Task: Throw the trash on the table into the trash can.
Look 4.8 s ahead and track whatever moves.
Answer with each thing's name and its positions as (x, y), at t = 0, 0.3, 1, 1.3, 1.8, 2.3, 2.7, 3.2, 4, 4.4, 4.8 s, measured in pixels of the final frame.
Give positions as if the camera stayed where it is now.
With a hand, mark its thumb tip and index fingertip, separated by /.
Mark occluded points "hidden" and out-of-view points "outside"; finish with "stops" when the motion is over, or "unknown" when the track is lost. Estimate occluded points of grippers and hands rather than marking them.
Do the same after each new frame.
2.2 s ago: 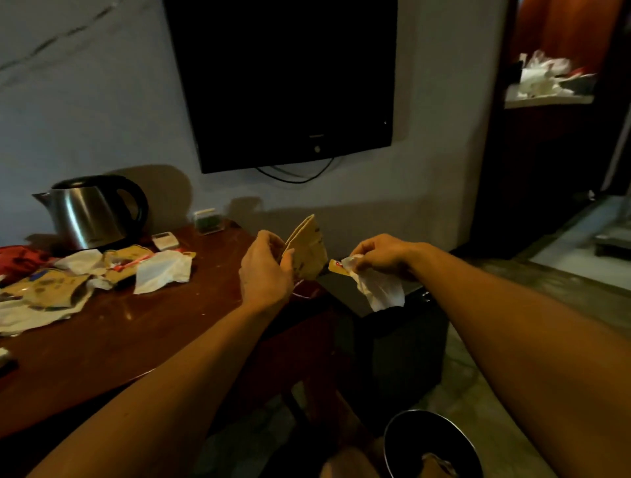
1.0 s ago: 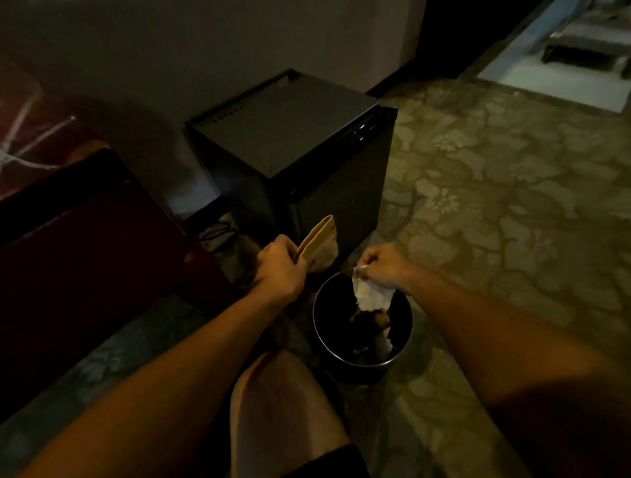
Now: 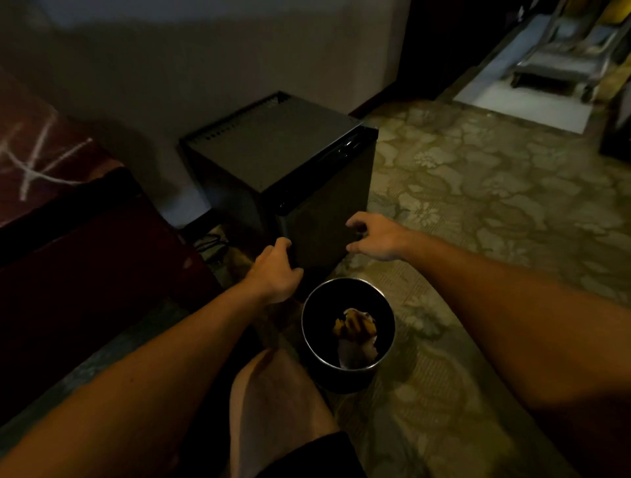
left hand: (301, 267)/(288, 239) (300, 204)/(286, 176) (29, 135)/outside outside outside outside outside outside outside outside outside
right hand: (346, 247)/(345, 224) (338, 198)/(336, 160) (78, 127)/(54, 12) outside outside outside outside outside outside outside outside

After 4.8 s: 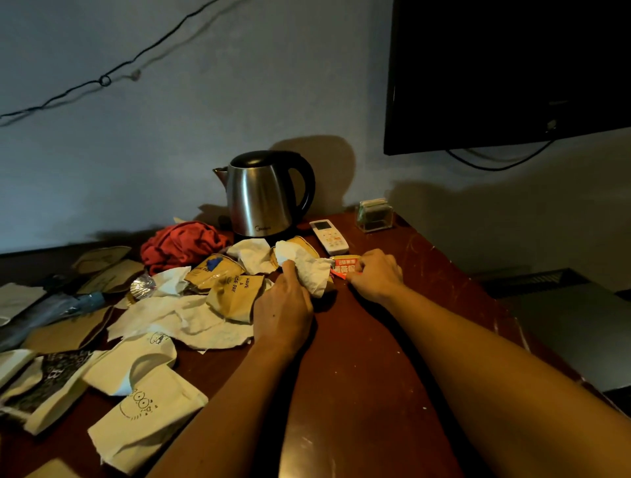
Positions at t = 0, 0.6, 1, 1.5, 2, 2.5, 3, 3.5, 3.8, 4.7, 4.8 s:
white paper napkin: (305, 266) (313, 267) (351, 284) (476, 330) outside outside outside outside outside outside outside
red and tan wrapper with a torn strip: (345, 266) (368, 282) (415, 280) (555, 306) outside outside outside outside stops
left hand: (298, 277)/(295, 268) (301, 281)/(300, 273) (335, 287)/(335, 267) (459, 294)/(469, 315) outside outside outside outside outside outside outside
right hand: (347, 274)/(356, 275) (381, 288)/(384, 263) (437, 295)/(432, 253) (603, 331)/(588, 283) outside outside outside outside outside outside outside

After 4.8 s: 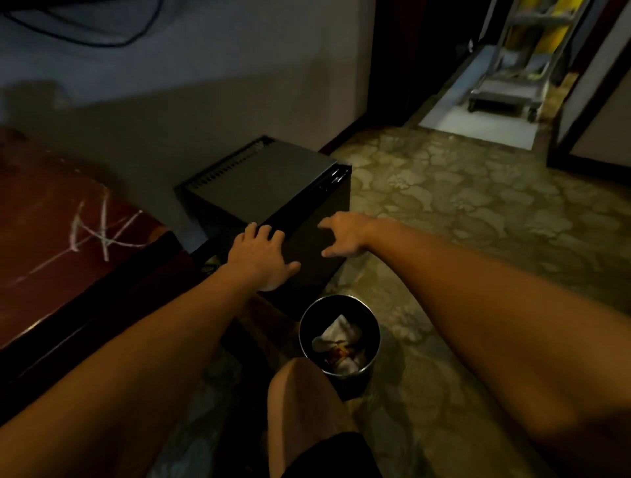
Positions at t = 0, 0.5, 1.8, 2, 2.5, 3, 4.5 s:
left hand: (300, 258)/(280, 226) (225, 214)/(196, 165) outside outside outside unknown
right hand: (321, 251)/(319, 220) (255, 212)/(246, 153) outside outside outside unknown

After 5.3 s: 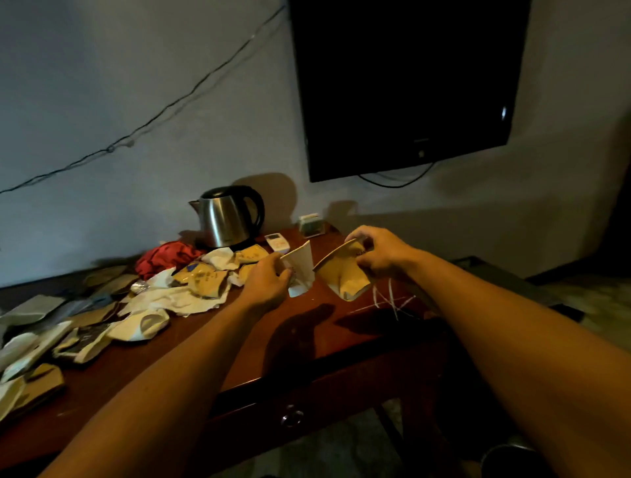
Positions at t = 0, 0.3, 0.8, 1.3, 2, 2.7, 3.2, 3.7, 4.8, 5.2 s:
flattened white paper cup with a cartoon: (299, 269) (361, 261) (448, 274) (515, 328) (549, 421) hidden hidden hidden hidden hidden
flattened brown paper cup: (343, 270) (408, 263) (501, 285) (563, 377) outside outside hidden hidden hidden hidden
left hand: (293, 267)/(291, 258) (346, 258)/(349, 258) (438, 273)/(434, 269) (501, 328)/(495, 319) (533, 410)/(531, 406) (535, 402)/(528, 372) (491, 323)/(477, 287) (387, 296)/(373, 264) (248, 289)/(232, 270) (243, 287)/(228, 272)
right hand: (368, 262)/(350, 244) (423, 250)/(412, 241) (511, 277)/(505, 264) (581, 379)/(580, 372) (559, 428)/(550, 410) (588, 406)/(571, 363) (523, 323)/(513, 281) (402, 301)/(396, 262) (259, 282)/(260, 253) (269, 267)/(267, 259)

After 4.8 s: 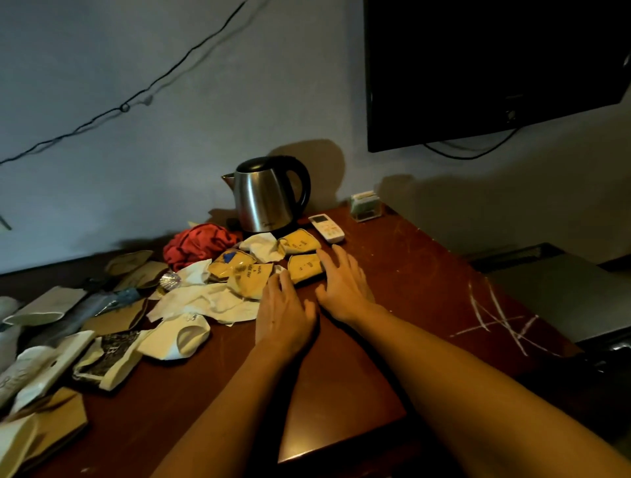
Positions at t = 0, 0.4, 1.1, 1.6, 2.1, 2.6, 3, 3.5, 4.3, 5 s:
flattened brown paper cup with lettering: (306, 266) (315, 271) (280, 268) (228, 267) (234, 268) (253, 262) (267, 262) (283, 278) (412, 283) outside
flattened brown paper cup with lettering: (250, 280) (250, 280) (250, 280) (250, 280) (279, 268) (300, 270) (309, 277) (344, 287) (510, 281) outside
left hand: (307, 294)/(285, 267) (301, 291)/(281, 270) (294, 272)/(282, 273) (231, 275)/(237, 281) (237, 275)/(249, 288) (261, 269)/(266, 272) (269, 271)/(272, 279) (287, 284)/(258, 254) (395, 268)/(399, 259) outside
right hand: (319, 283)/(318, 244) (330, 264)/(327, 253) (300, 264)/(296, 272) (266, 297)/(255, 276) (292, 268)/(293, 261) (303, 279)/(309, 250) (311, 283)/(314, 274) (363, 279)/(360, 249) (548, 276)/(521, 243) outside

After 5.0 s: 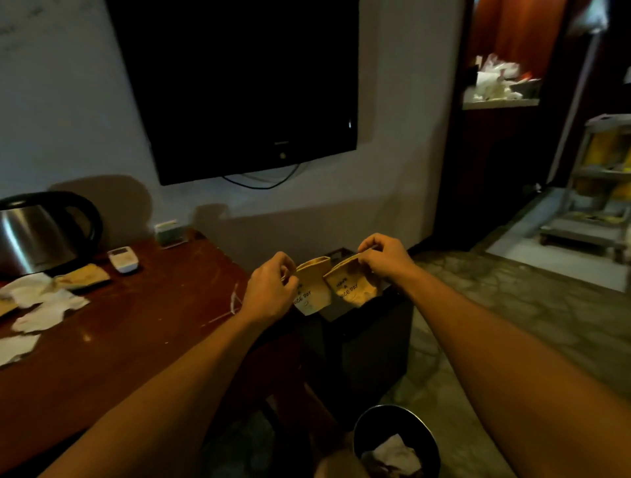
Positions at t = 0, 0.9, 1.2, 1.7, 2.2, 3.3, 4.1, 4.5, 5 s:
flattened brown paper cup with lettering: (312, 286) (372, 375) (385, 387) hidden hidden hidden hidden hidden hidden
flattened brown paper cup with lettering: (353, 281) (397, 428) hidden hidden hidden hidden hidden hidden hidden
small crumpled white tissue: (49, 310) (49, 310) (49, 310) (49, 310) (49, 310) (49, 310) (49, 310) (39, 310) (62, 300)
large white tissue: (17, 348) (17, 348) (17, 348) (17, 348) (17, 348) (17, 348) (17, 348) (17, 348) outside
left hand: (300, 275)/(298, 269) (356, 362)/(356, 358) (370, 377)/(371, 371) (353, 389)/(355, 382) (358, 342)/(350, 327) (195, 309)/(178, 282) (55, 334)/(39, 312) (39, 340)/(41, 321) (6, 320)/(11, 315)
right hand: (365, 260)/(361, 253) (395, 381)/(401, 361) (393, 383)/(388, 375) (416, 392)/(408, 380) (377, 342)/(375, 315) (207, 310)/(209, 275) (80, 335)/(74, 306) (48, 320)/(52, 305) (85, 287)/(81, 287)

